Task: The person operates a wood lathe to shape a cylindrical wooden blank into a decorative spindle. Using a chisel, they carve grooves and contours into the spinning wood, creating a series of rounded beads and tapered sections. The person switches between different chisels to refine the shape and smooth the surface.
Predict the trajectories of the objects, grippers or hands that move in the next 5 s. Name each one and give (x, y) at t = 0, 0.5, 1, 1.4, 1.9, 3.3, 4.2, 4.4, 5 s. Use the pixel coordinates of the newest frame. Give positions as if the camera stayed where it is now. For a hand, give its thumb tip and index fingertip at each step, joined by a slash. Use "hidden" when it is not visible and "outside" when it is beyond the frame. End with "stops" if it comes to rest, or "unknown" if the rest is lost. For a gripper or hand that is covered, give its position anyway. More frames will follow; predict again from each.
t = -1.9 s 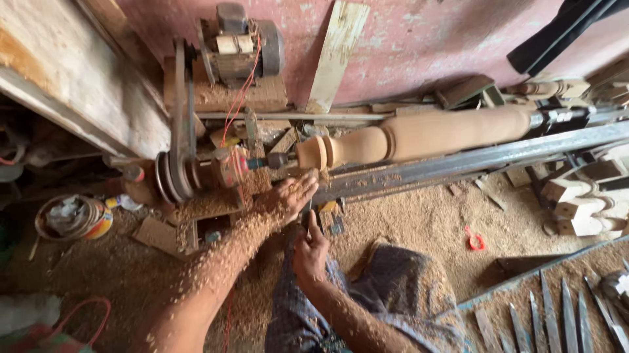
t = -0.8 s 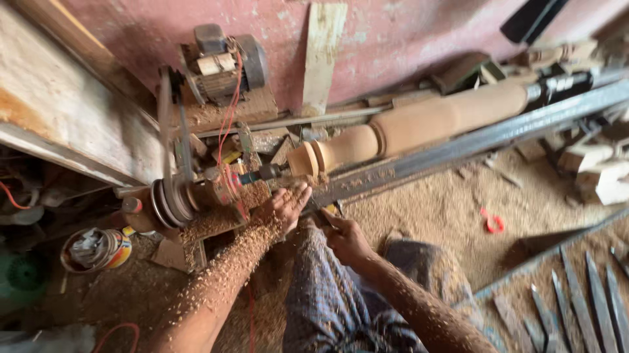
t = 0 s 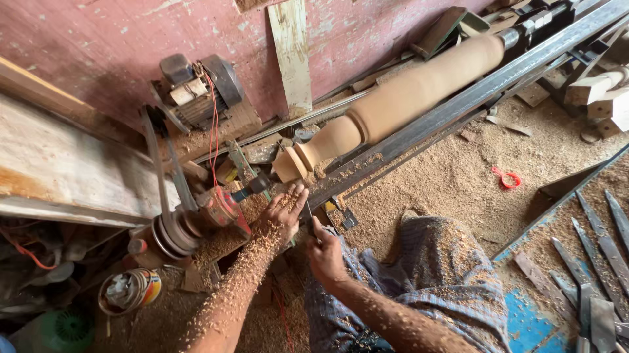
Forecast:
left hand: (295, 214)/(306, 187) (300, 199)/(310, 185) (300, 213)/(309, 191) (300, 213)/(310, 194) (301, 217)/(309, 189) (286, 218)/(290, 193) (300, 213)/(300, 187) (298, 210)/(303, 187) (295, 210)/(304, 189)
right hand: (312, 238)/(308, 219) (327, 235)/(326, 213) (329, 230)/(319, 224) (328, 236)/(326, 215) (327, 237)/(325, 217) (336, 221)/(326, 203) (318, 230)/(316, 210) (308, 236)/(311, 216) (325, 235)/(321, 215)

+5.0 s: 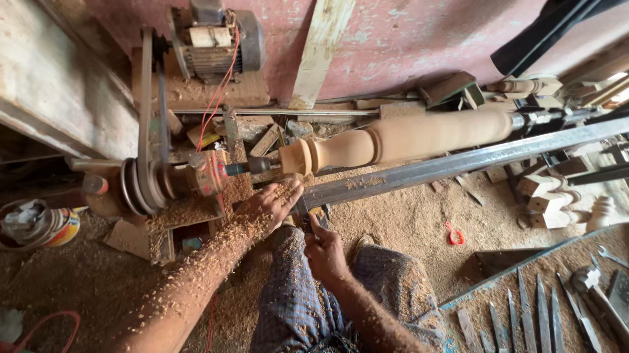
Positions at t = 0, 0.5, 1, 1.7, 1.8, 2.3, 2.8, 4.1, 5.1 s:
flat steel turning chisel: (308, 215) (305, 216) (309, 218) (312, 216) (311, 215) (314, 212) (314, 208) (306, 214) (323, 225)
left hand: (283, 204)/(300, 186) (283, 210)/(305, 190) (287, 211)/(305, 189) (285, 210)/(304, 189) (274, 193)/(303, 185) (295, 213)/(303, 187) (278, 202)/(295, 186) (283, 195)/(295, 185) (328, 252)/(327, 230)
right hand: (308, 239)/(309, 217) (306, 246)/(309, 220) (310, 245)/(313, 221) (317, 244)/(317, 217) (316, 241)/(316, 218) (322, 232)/(318, 209) (326, 228)/(321, 208) (319, 234)/(312, 215) (391, 246)/(367, 233)

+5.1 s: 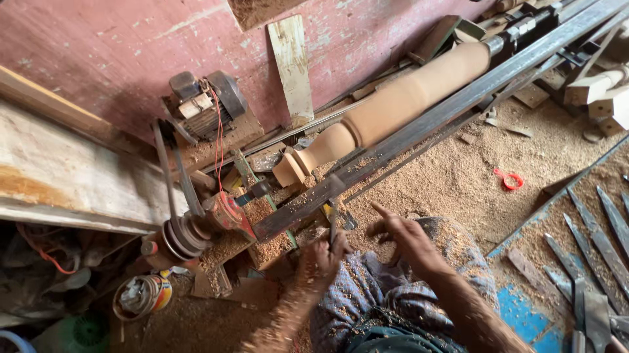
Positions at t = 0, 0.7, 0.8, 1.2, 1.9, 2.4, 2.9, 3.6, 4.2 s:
flat steel turning chisel: (333, 222) (334, 231) (327, 235) (313, 228) (315, 222) (321, 219) (334, 203) (336, 211) (329, 215)
left hand: (344, 243)/(338, 224) (308, 236)/(318, 213) (307, 232)/(320, 212) (301, 220)/(310, 205) (298, 221)/(312, 201) (295, 212)/(314, 197) (301, 208)/(317, 191) (315, 207)/(324, 190) (313, 207)/(320, 193)
right hand: (393, 220)/(374, 216) (354, 256)/(339, 230) (341, 261)/(339, 231) (313, 251)/(318, 225) (322, 252)/(320, 228) (325, 239)/(321, 220) (347, 211)/(333, 201) (347, 225)/(340, 207) (338, 231)/(334, 213)

